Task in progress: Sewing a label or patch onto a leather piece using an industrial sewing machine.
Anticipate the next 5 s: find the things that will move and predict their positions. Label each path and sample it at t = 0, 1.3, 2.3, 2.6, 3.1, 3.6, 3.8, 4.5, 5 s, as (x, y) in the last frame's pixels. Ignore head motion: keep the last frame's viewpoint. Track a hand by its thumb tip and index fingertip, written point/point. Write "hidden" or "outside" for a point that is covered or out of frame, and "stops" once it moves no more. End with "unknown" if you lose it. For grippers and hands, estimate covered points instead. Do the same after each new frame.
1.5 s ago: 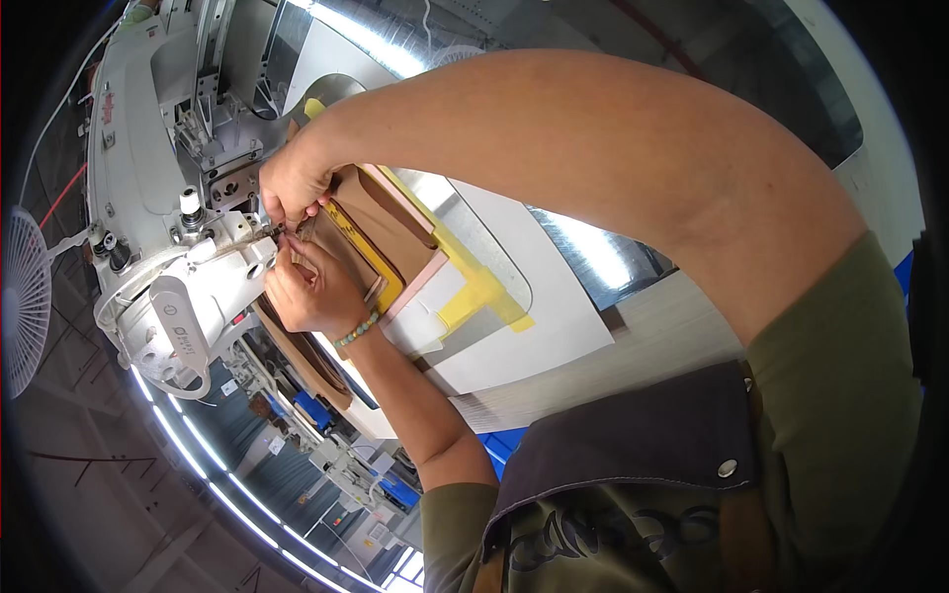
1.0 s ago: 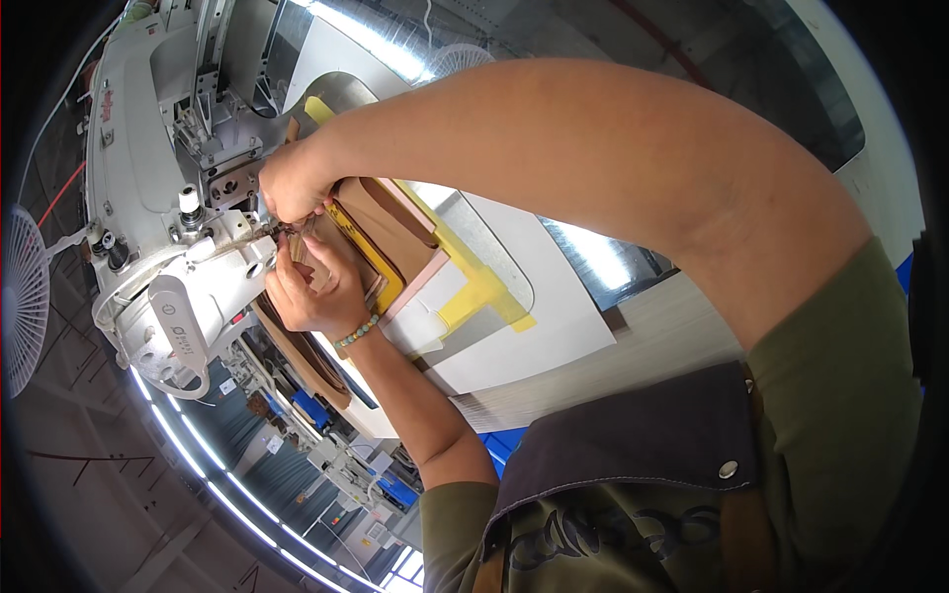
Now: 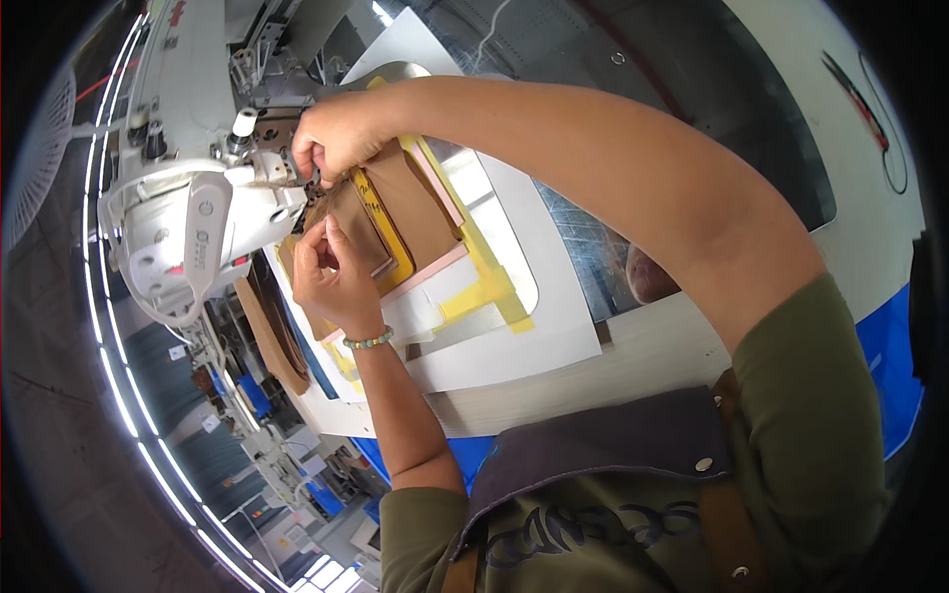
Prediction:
left hand: (325, 223)/(325, 226) (330, 221)/(335, 218) (352, 222)/(345, 222) (325, 205)/(320, 199) (314, 203)/(309, 201) (306, 207)/(305, 202) stops

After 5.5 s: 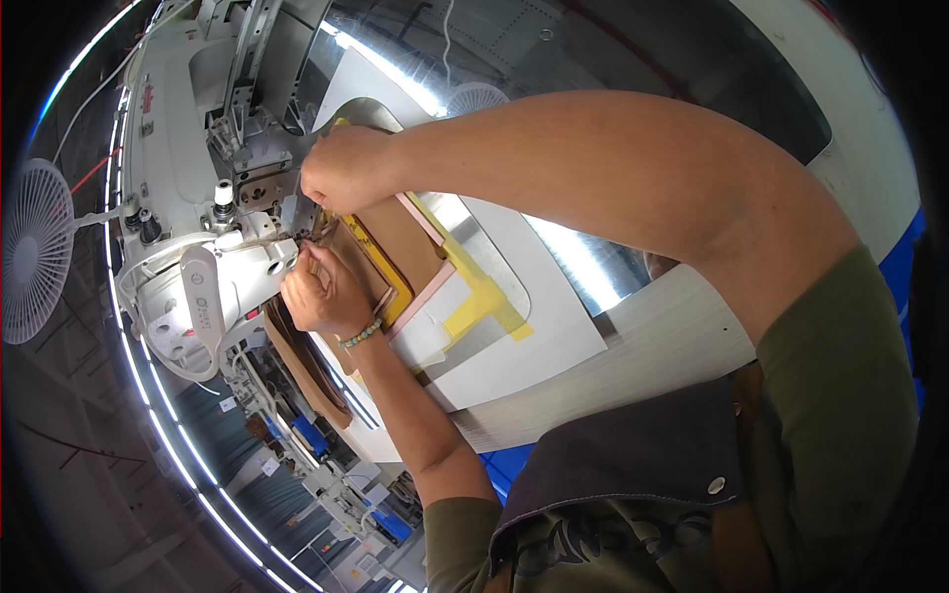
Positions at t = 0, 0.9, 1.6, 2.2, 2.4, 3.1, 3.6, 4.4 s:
right hand: (336, 200)/(334, 203) (307, 205)/(287, 210) (307, 234)/(303, 239) (312, 240)/(311, 240) (317, 232)/(320, 238) (311, 240)/(303, 240) (311, 242)/(303, 242) (316, 234)/(314, 240)

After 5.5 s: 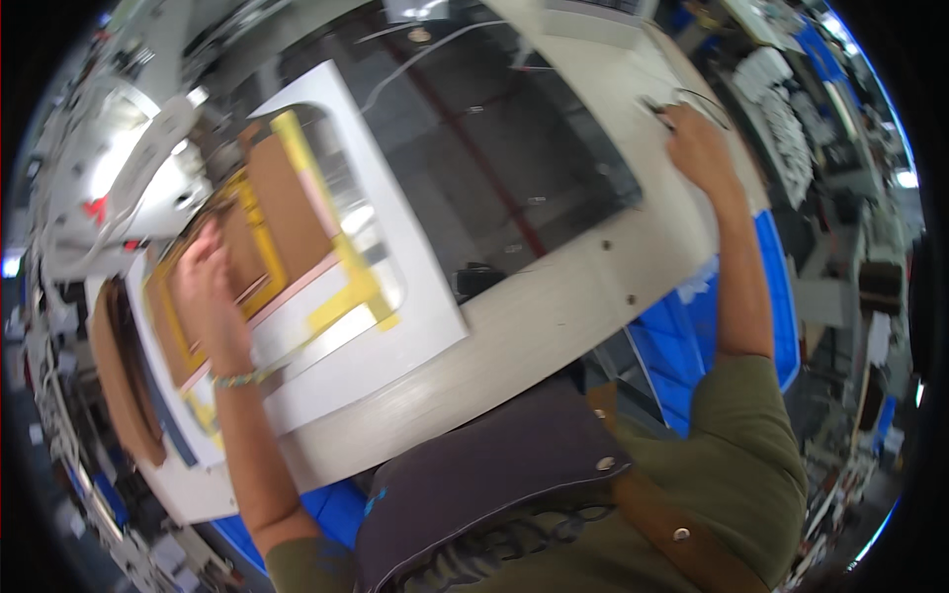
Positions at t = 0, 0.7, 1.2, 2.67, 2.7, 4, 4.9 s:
red and black thread snips: (660, 114) (224, 171) (239, 164) (234, 170) (233, 169) (230, 169) (223, 173)
left hand: (211, 253)/(210, 234) (230, 246)/(231, 229) (239, 251)/(246, 216) (251, 253)/(252, 221) (248, 253)/(250, 219) stops
right hand: (680, 130)/(665, 111) (227, 179)/(261, 188) (231, 181)/(248, 158) (229, 189)/(244, 167) (228, 187)/(244, 165) (226, 188)/(237, 166) (223, 187)/(214, 172)

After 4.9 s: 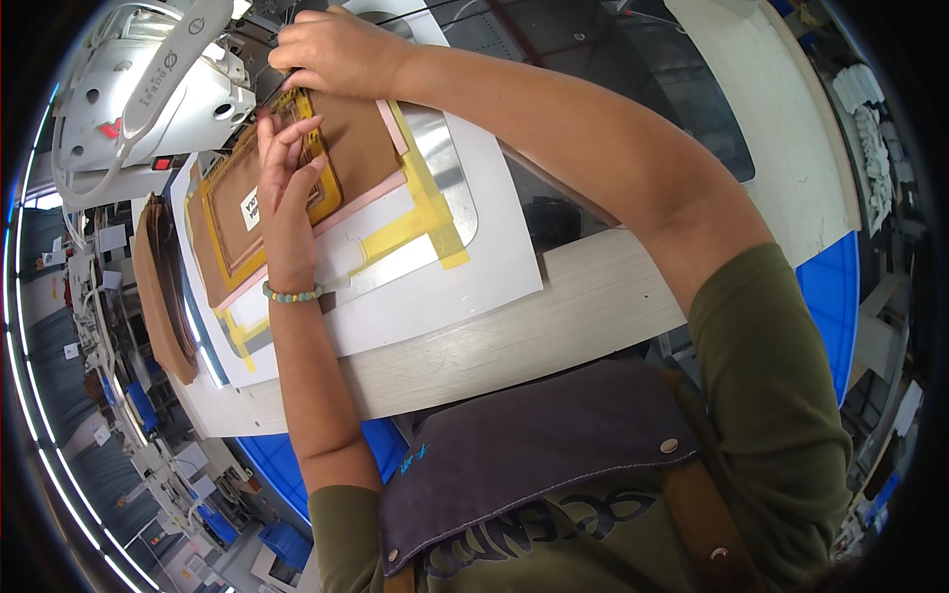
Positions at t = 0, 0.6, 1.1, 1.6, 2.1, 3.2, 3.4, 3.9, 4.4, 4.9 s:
left hand: (314, 163)/(318, 118) (327, 158)/(329, 129) (313, 159)/(308, 120) (295, 165)/(298, 116) (303, 166)/(306, 118) (283, 145)/(279, 121) (277, 122)/(279, 113) (275, 112)/(279, 108) (269, 112)/(275, 112) (266, 115)/(272, 116)
right hand: (285, 92)/(275, 76) (296, 91)/(299, 72) (286, 93)/(307, 72) (289, 84)/(298, 67) (291, 83)/(296, 68) (291, 104)/(291, 93) (288, 106)/(286, 95) (283, 125)/(282, 103) (296, 87)/(300, 71) (290, 95)/(294, 82)

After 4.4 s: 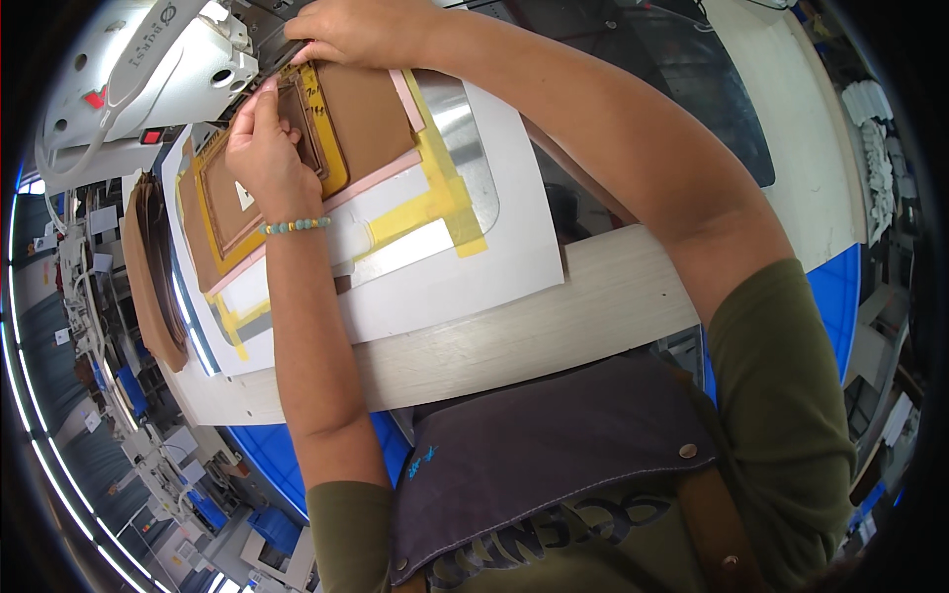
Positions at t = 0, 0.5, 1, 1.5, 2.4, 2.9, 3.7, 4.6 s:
left hand: (270, 84)/(276, 84) (267, 87)/(273, 88) (267, 86)/(270, 84) (273, 85)/(273, 83) (268, 89)/(270, 92) (283, 113)/(282, 109) (289, 115)/(290, 97) (312, 114)/(310, 95)
right hand: (301, 57)/(306, 41) (294, 66)/(299, 52) (293, 64)/(300, 53) (294, 64)/(299, 48) (287, 76)/(290, 54) (293, 62)/(288, 50) (299, 53)/(293, 52) (304, 51)/(299, 54)

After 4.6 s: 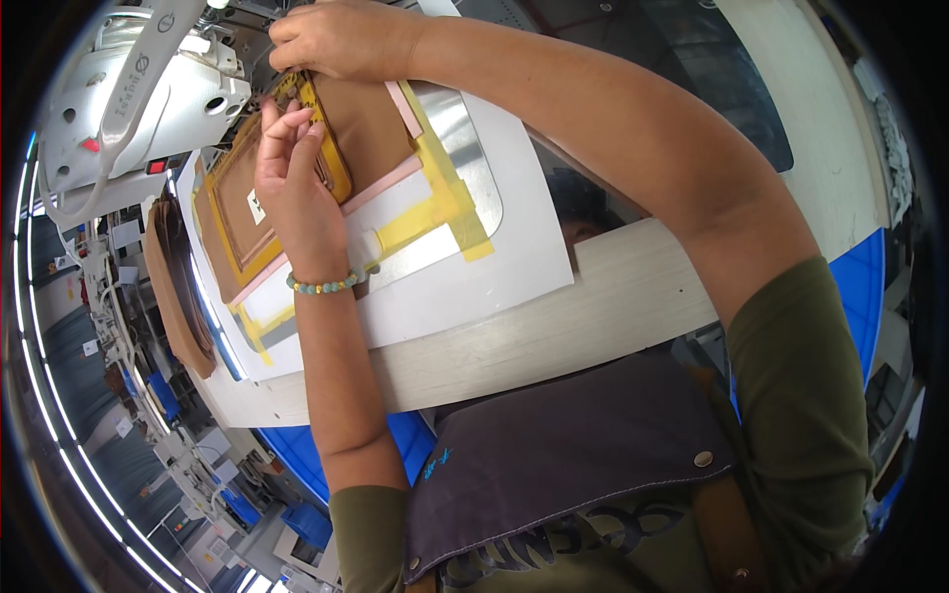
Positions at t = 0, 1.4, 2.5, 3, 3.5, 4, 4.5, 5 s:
red and black thread snips: (285, 74) (280, 55) (323, 82) (340, 15) (339, 18) (282, 65) stops
left hand: (312, 127)/(307, 109) (271, 114)/(275, 104) (255, 147)/(267, 124) (271, 98)/(280, 83) (263, 136)/(264, 110) (301, 96)/(279, 75) (307, 96)/(276, 88) (309, 93)/(274, 88)
right hand: (298, 66)/(293, 70) (276, 102)/(279, 102) (256, 78)/(260, 85) (337, 52)/(359, 44) (353, 27)/(368, 12) (290, 72)/(282, 64) (288, 75)/(280, 75) (282, 78)/(273, 80)

